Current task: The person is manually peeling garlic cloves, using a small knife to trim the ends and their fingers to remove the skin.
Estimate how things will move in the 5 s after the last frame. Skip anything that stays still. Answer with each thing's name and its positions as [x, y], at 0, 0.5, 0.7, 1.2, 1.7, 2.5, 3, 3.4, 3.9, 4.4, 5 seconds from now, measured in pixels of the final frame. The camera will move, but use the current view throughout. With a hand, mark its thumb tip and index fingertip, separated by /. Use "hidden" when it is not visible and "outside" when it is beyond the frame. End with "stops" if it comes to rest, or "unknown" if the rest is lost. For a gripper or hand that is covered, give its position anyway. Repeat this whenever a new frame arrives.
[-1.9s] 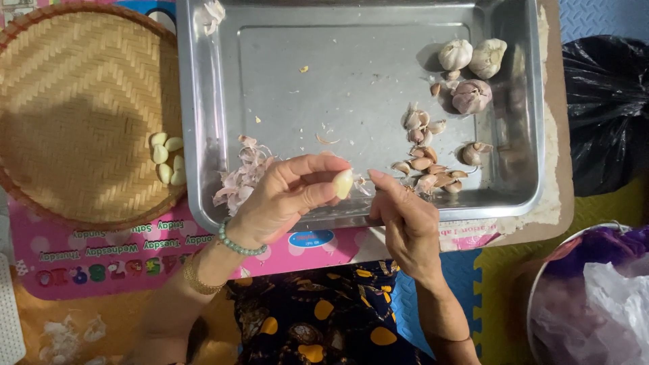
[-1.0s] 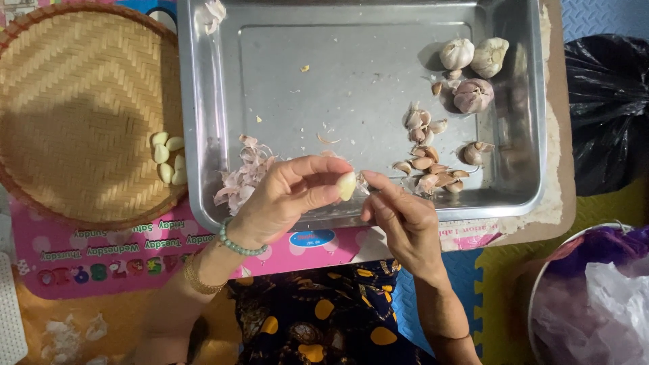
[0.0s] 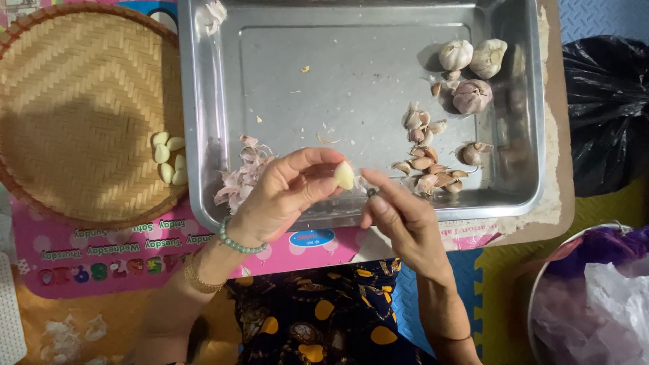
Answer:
small dark-handled knife: [372, 193] [365, 197] [367, 195] [379, 186] [379, 185] [378, 187] [373, 191] [360, 200] [371, 194] [366, 198] [370, 193]
right hand: [376, 201]/[363, 172] [367, 209]/[355, 184] [371, 205]/[358, 180] [384, 194]/[372, 165] [385, 193]/[382, 176] [384, 194]/[382, 176] [375, 201]/[367, 172] [359, 211]/[347, 182] [372, 201]/[364, 175] [363, 206]/[360, 177] [373, 202]/[363, 173]

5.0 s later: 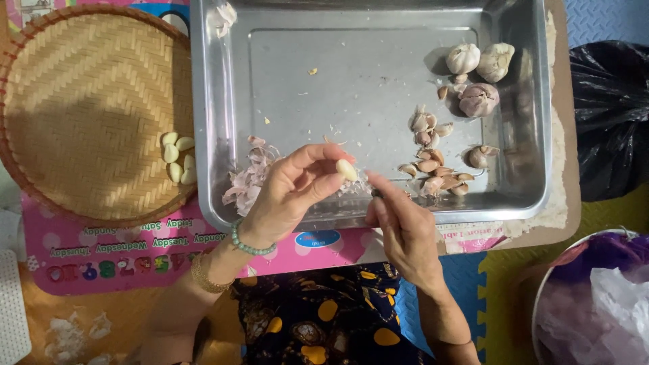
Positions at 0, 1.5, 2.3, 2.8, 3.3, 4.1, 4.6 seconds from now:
pale peeled garlic clove: [346, 169] [349, 177] [351, 182] [352, 180] [348, 175] [345, 166] [345, 168]
small dark-handled knife: [376, 194] [380, 189] [374, 191] [381, 189] [385, 187] [387, 186] [381, 187]
left hand: [339, 178]/[346, 157] [341, 182]/[352, 160] [346, 192]/[354, 167] [344, 184]/[357, 161] [342, 179]/[350, 156] [332, 167]/[346, 149] [333, 171]/[345, 155]
right hand: [379, 203]/[369, 174] [386, 199]/[374, 168] [383, 198]/[368, 174] [387, 198]/[377, 171] [392, 196]/[384, 169] [393, 194]/[384, 164] [389, 195]/[382, 170]

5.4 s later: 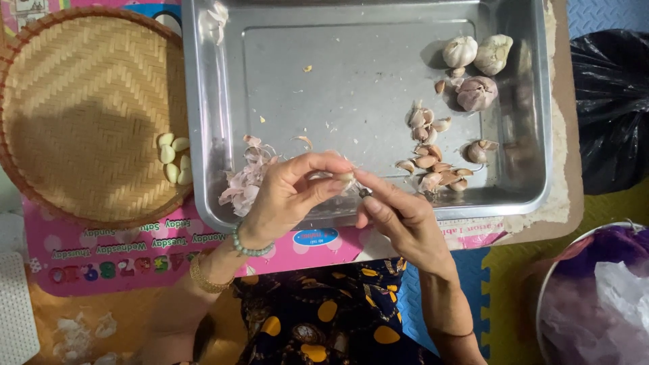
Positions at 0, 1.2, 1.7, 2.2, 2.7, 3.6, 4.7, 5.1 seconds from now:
pale peeled garlic clove: [345, 178] [338, 170] [340, 167] [340, 174] [342, 176] [342, 167] [329, 164] [335, 167]
small dark-handled knife: [365, 193] [373, 186] [358, 192] [372, 185] [379, 181] [391, 174] [379, 179] [359, 189]
left hand: [341, 183]/[348, 166] [335, 169]/[342, 153] [332, 166]/[338, 152] [333, 172]/[339, 158] [341, 187]/[345, 161] [330, 170]/[340, 148] [324, 163]/[326, 152] [327, 165]/[330, 154]
right hand: [367, 204]/[352, 172] [383, 193]/[369, 162] [363, 206]/[355, 173] [382, 193]/[365, 169] [387, 190]/[372, 165] [401, 182]/[398, 156] [388, 185]/[374, 163] [362, 200]/[350, 169]

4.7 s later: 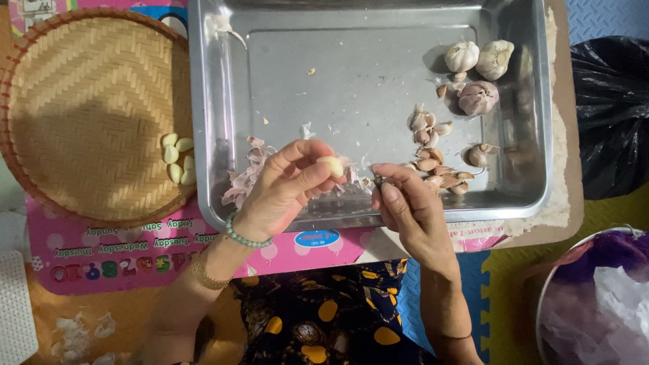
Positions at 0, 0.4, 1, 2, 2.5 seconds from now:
small dark-handled knife: [379, 181] [360, 191] [359, 190] [362, 191] [369, 187]
right hand: [389, 187]/[375, 166] [362, 202]/[351, 171] [367, 197]/[350, 173] [369, 202]/[351, 174] [381, 195]/[361, 168]

